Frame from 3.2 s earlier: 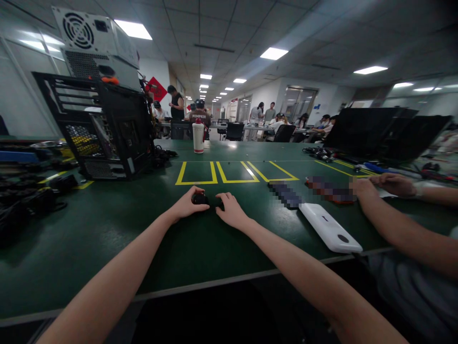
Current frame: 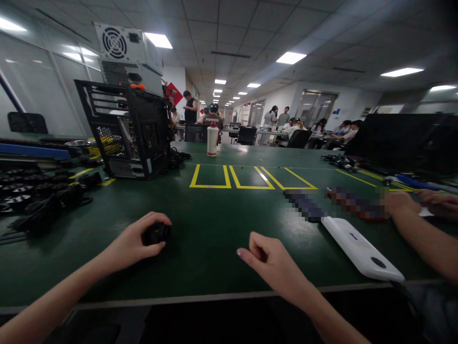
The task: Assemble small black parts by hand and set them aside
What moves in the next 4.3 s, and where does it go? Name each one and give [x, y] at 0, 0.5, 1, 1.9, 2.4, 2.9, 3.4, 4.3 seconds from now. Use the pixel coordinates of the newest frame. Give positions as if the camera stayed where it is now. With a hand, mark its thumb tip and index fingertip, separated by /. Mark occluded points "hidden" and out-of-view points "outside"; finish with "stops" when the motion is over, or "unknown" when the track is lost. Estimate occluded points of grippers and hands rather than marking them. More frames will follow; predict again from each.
black computer mouse: [156, 233] [223, 202] stops
left hand: [162, 241]/[170, 223] [226, 209]/[231, 196] [228, 211]/[230, 191] stops
right hand: [242, 249]/[259, 259] [228, 199]/[225, 195] [230, 199]/[226, 195] [229, 204]/[228, 195] stops

